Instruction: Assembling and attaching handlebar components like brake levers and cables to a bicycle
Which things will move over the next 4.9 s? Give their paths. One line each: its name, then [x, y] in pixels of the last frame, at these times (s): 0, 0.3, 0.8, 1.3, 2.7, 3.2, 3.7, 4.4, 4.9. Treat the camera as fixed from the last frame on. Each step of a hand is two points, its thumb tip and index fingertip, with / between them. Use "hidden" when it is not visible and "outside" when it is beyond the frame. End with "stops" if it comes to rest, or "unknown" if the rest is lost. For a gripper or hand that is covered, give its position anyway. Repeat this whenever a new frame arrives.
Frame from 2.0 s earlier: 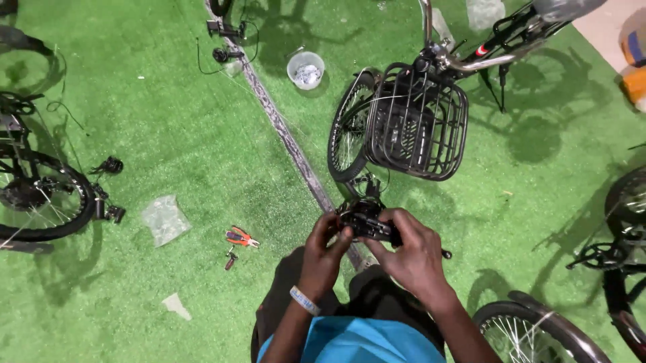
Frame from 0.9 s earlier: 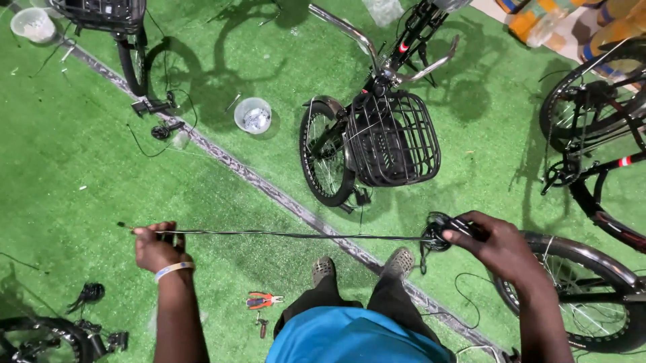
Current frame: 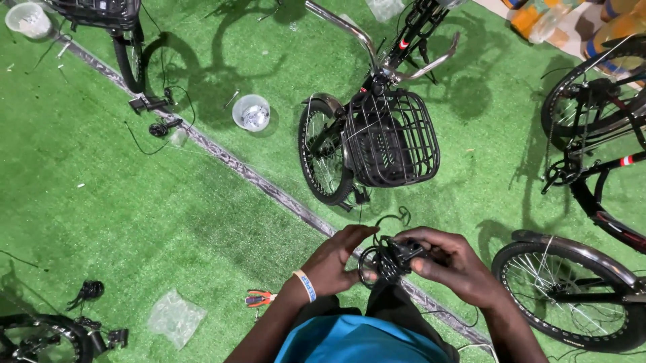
black brake lever with cable: [402, 252] [402, 272] [518, 227] [380, 241] hidden hidden hidden [378, 226] [441, 218]
black brake lever with cable: [384, 260] [383, 282] [505, 219] [360, 243] hidden hidden hidden [361, 217] [300, 231]
left hand: [365, 272]/[378, 231] [351, 244]/[360, 247] [174, 289]/[179, 276] [330, 256]/[335, 221] [106, 322]/[101, 316] [108, 311]/[132, 304] [25, 318]/[77, 316] [374, 224]/[368, 208] [294, 220]/[292, 211]
right hand: [412, 265]/[395, 243] [404, 281]/[385, 267] [524, 211]/[505, 217] [378, 246]/[375, 235] unknown

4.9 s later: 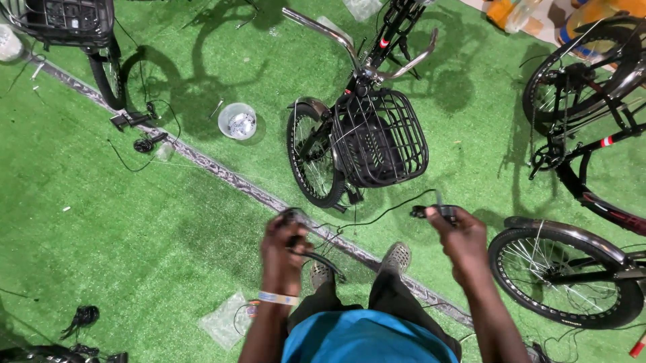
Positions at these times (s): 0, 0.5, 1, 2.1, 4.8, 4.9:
black brake lever with cable: [436, 213] [611, 197] [382, 242] [398, 226] [427, 83] [411, 90]
black brake lever with cable: [297, 237] [68, 286] [339, 243] [338, 235] [358, 223] [364, 218]
left hand: [290, 227]/[287, 217] [23, 295]/[26, 296] [337, 215]/[334, 214] [364, 229]/[354, 213] [352, 214]/[355, 217] [357, 204]/[356, 207]
right hand: [434, 214]/[435, 215] [619, 202]/[609, 195] [386, 246]/[360, 236] [379, 237]/[382, 221] [415, 85]/[418, 81] [409, 105]/[412, 104]

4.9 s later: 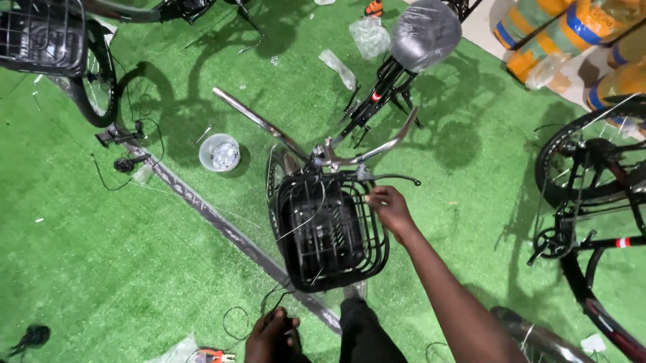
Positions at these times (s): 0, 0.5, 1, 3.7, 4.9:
black brake lever with cable: [287, 331] outside outside outside hidden
left hand: [283, 311]/[284, 312] [33, 362]/[109, 315] outside outside outside
right hand: [365, 197]/[371, 194] outside [334, 351]/outside [390, 325]/[413, 338] [281, 321]/[286, 327]

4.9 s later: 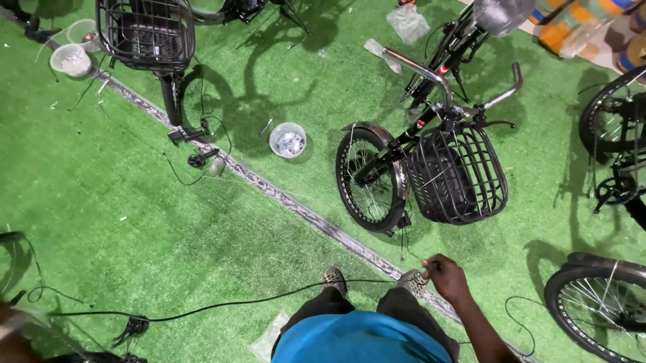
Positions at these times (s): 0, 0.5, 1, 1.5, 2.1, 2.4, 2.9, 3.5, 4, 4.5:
black brake lever with cable: hidden [245, 230] [344, 231] [394, 199] [401, 175] [394, 171] [373, 139] [357, 80] [362, 70] [371, 66]
left hand: [12, 213]/outside [248, 212]/[241, 205] [357, 227]/[352, 216] [389, 178]/[398, 180] [398, 167]/[387, 177] [400, 173]/[393, 176] [387, 142]/[367, 136] [369, 77]/[355, 76] [373, 73]/[368, 63] [379, 68]/[378, 53]
right hand: [424, 260]/[425, 267] [447, 247]/[443, 240] [377, 247]/[373, 226] [399, 202]/[400, 177] [412, 190]/[401, 165] [408, 176]/[402, 163] [418, 142]/[421, 138] [373, 196]/[372, 193] [425, 77]/[441, 71] [422, 78]/[424, 93]

